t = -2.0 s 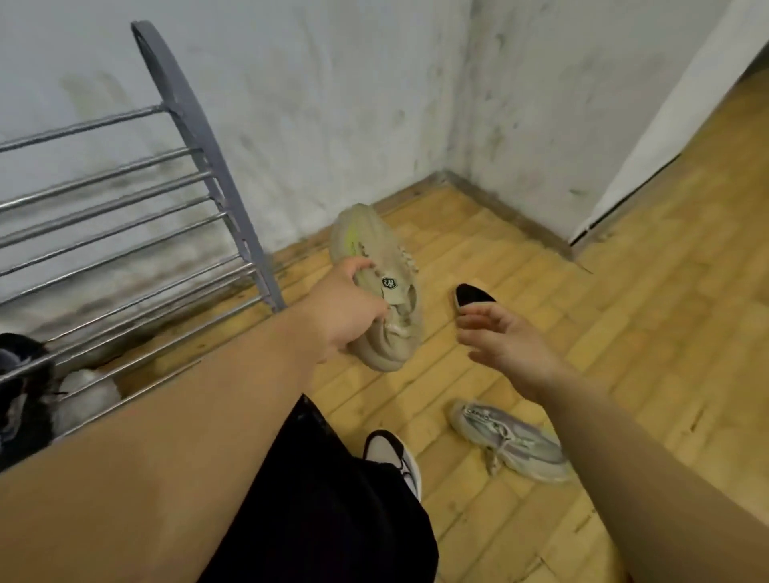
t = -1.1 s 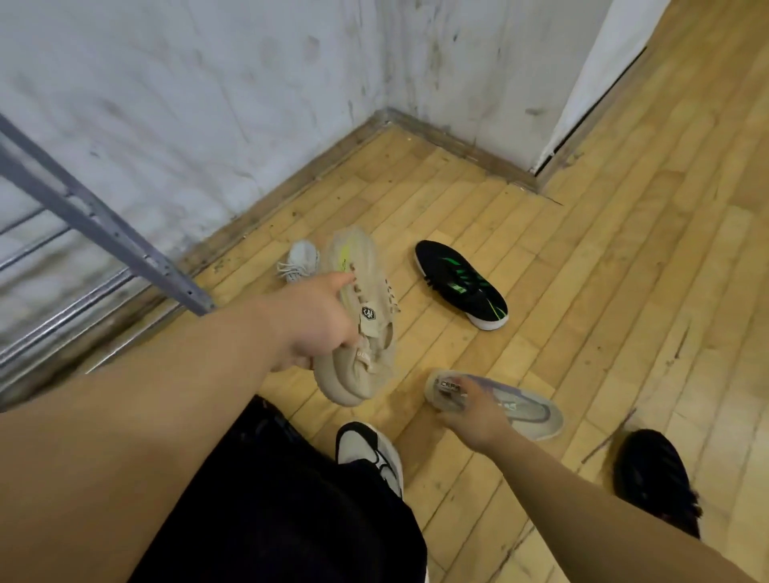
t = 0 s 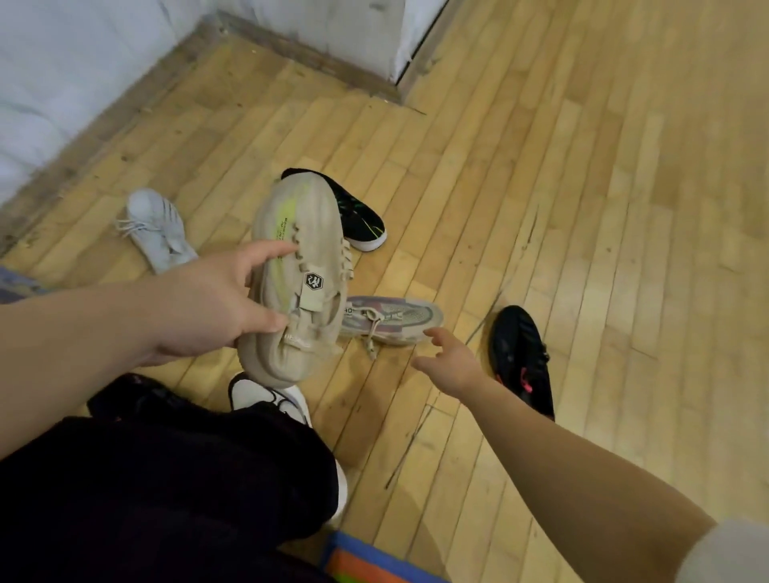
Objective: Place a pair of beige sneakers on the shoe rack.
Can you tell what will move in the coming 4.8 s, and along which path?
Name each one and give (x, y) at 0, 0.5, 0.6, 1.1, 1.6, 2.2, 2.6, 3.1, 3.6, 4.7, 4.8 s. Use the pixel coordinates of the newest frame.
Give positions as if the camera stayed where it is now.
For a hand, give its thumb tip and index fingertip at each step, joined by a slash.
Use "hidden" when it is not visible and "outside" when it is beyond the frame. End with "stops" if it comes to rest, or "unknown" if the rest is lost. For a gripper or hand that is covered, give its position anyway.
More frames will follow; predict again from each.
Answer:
beige sneaker with lime stripe and round badge: (300, 279) outside outside outside outside outside outside hidden hidden hidden hidden
left hand: (287, 324)/(302, 249) outside outside outside outside outside outside unknown
right hand: (410, 358)/(426, 328) (197, 340)/(206, 310) (141, 361)/(150, 330) (29, 452)/(20, 438) (184, 559)/(125, 567) outside outside unknown

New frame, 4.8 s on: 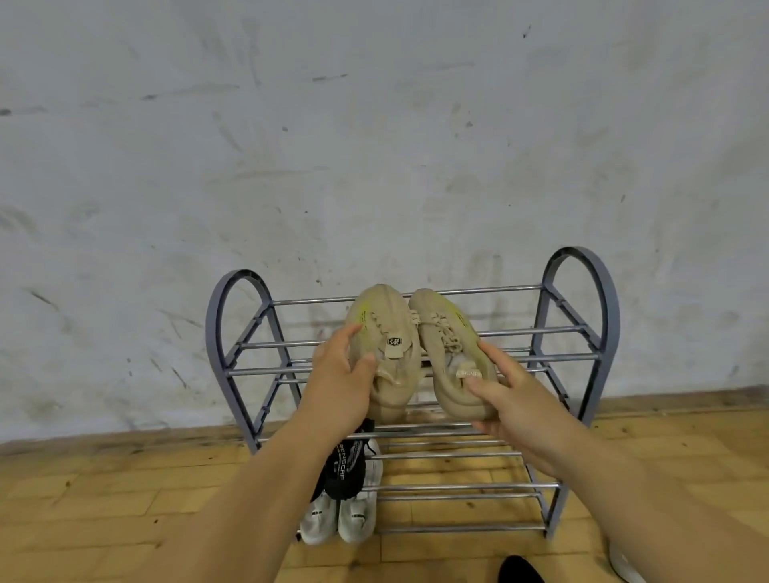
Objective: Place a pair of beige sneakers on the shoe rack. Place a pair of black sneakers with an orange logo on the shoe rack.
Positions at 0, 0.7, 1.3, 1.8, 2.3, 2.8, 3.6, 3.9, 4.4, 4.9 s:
beige sneaker with lime stripe and round badge: (387, 346) (389, 382) (281, 478) (303, 396) (298, 393) (293, 391) (292, 398) stops
beige sneaker with lime stripe: (453, 352) (482, 305) (425, 438) (372, 395) (363, 388) (336, 390) (336, 409) stops
black sneaker with orange logo: (519, 570) (519, 570) (519, 570) (519, 570) (519, 570) (519, 570) (519, 570) (519, 570) outside outside
left hand: (370, 346)/(360, 318) (351, 445)/(369, 380) (248, 524)/(272, 463) (297, 433)/(292, 393) (314, 433)/(297, 400) (299, 429)/(283, 416) (409, 462)/(401, 415) (479, 509)/(474, 464) outside outside/(511, 581)
right hand: (464, 375)/(470, 337) (498, 365)/(502, 321) (474, 464)/(445, 424) (377, 428)/(377, 389) (347, 437)/(364, 393) (319, 436)/(334, 394) (467, 511)/(460, 470) (542, 518)/(540, 495) outside outside

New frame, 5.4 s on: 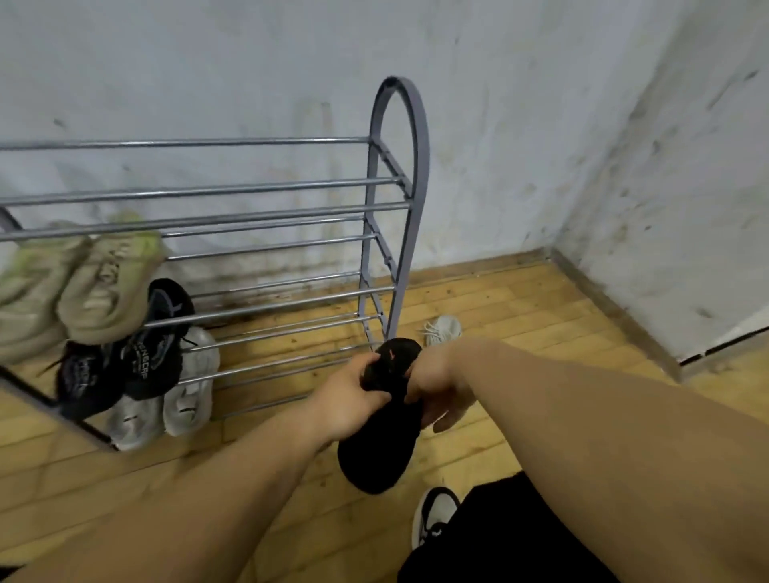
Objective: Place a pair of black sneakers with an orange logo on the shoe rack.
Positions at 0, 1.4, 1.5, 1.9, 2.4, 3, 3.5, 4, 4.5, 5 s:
black sneaker with orange logo: (384, 417) outside outside outside outside outside (300, 191) (252, 171) (250, 166) (247, 161)
black sneaker with orange logo: hidden outside outside outside outside hidden (75, 134) (132, 146) (185, 104) (331, 160)
right hand: (411, 399)/(405, 406) outside outside outside outside outside (310, 170)/(314, 132) (281, 133)/(288, 118) (255, 131)/(232, 77) (358, 158)/(347, 165)

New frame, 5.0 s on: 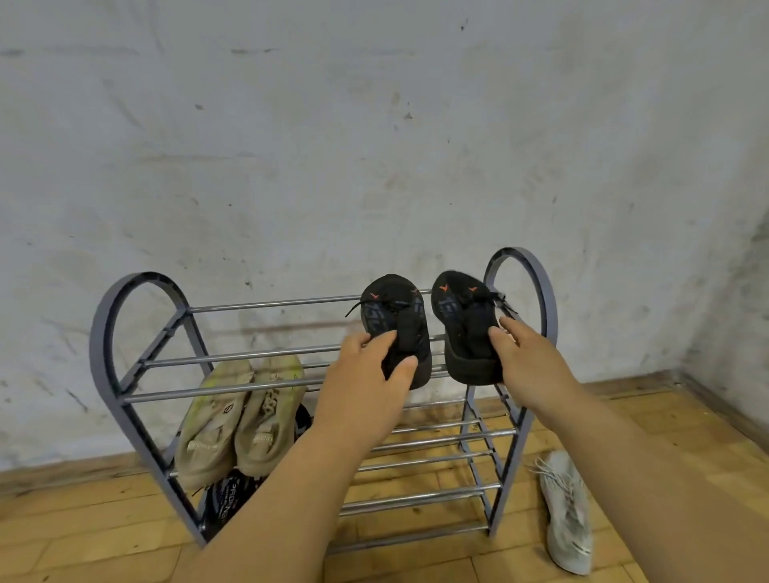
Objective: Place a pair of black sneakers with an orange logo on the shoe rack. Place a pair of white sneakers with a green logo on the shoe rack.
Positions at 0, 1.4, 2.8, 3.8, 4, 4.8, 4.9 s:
black sneaker with orange logo: (396, 327) (190, 341) (195, 327) stops
black sneaker with orange logo: (469, 327) (251, 340) (244, 340) stops
white sneaker with green logo: (565, 512) (565, 512) (565, 512) (644, 559) outside outside outside
left hand: (411, 351)/(395, 322) (164, 389)/(139, 369) (602, 481)/(595, 441) (604, 537)/(596, 501) outside/(685, 536) outside outside
right hand: (492, 325)/(478, 326) (214, 383)/(263, 326) (630, 544)/(638, 510) outside/(683, 569) outside outside outside

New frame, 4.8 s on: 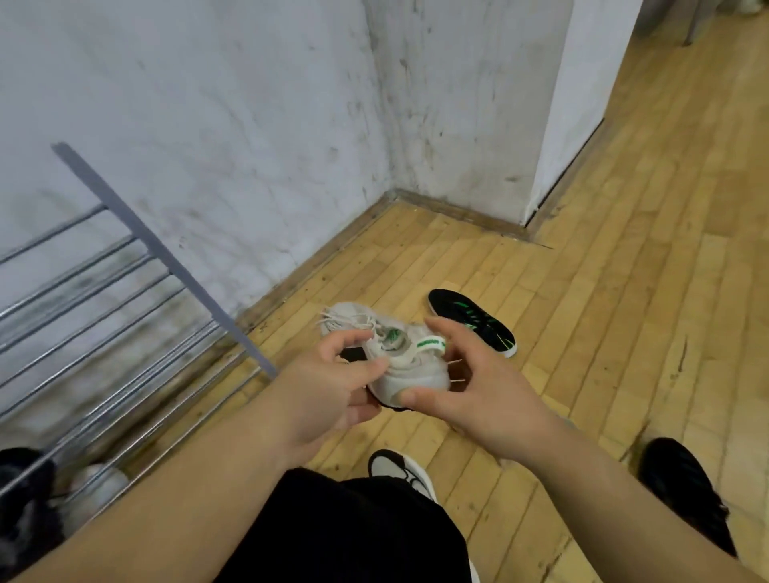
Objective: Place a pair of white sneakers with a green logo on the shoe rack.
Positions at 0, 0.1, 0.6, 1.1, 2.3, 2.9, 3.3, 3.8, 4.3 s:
white sneaker with green logo: (390, 355) (330, 350) outside outside outside outside hidden outside outside
left hand: (386, 363)/(378, 336) (317, 360)/(313, 333) unknown
right hand: (395, 403)/(420, 314) (328, 397)/(350, 295) unknown

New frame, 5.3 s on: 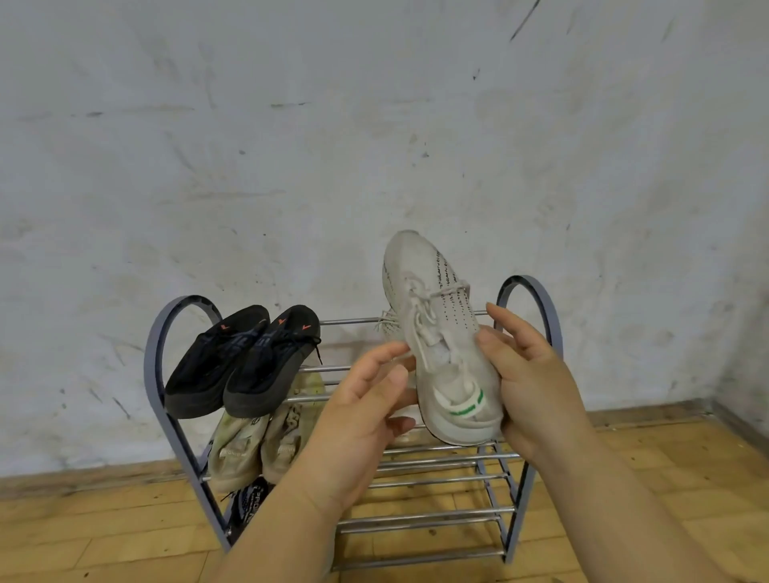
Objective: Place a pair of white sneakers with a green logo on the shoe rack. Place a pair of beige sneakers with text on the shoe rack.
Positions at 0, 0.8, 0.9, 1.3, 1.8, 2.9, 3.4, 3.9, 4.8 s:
white sneaker with green logo: (392, 325) (392, 325) (392, 325) (417, 347) (421, 346) (442, 346) stops
white sneaker with green logo: (440, 337) (451, 318) (446, 314) (468, 334) (482, 339) (494, 339) (514, 348) stops
beige and grey sneaker with text: hidden hidden hidden hidden hidden hidden outside outside (752, 562)
left hand: (415, 376)/(418, 347) (439, 336)/(432, 303) (426, 340)/(425, 307) (426, 384)/(413, 355) (433, 386)/(411, 351) (454, 381)/(433, 341) (669, 525)/(657, 462) outside outside/(642, 486)
right hand: (477, 335)/(480, 308) (448, 380)/(468, 300) (452, 365)/(467, 293) (464, 377)/(479, 327) (474, 379)/(498, 342) (513, 360)/(526, 334) (701, 529)/(717, 493) outside outside/(669, 472)

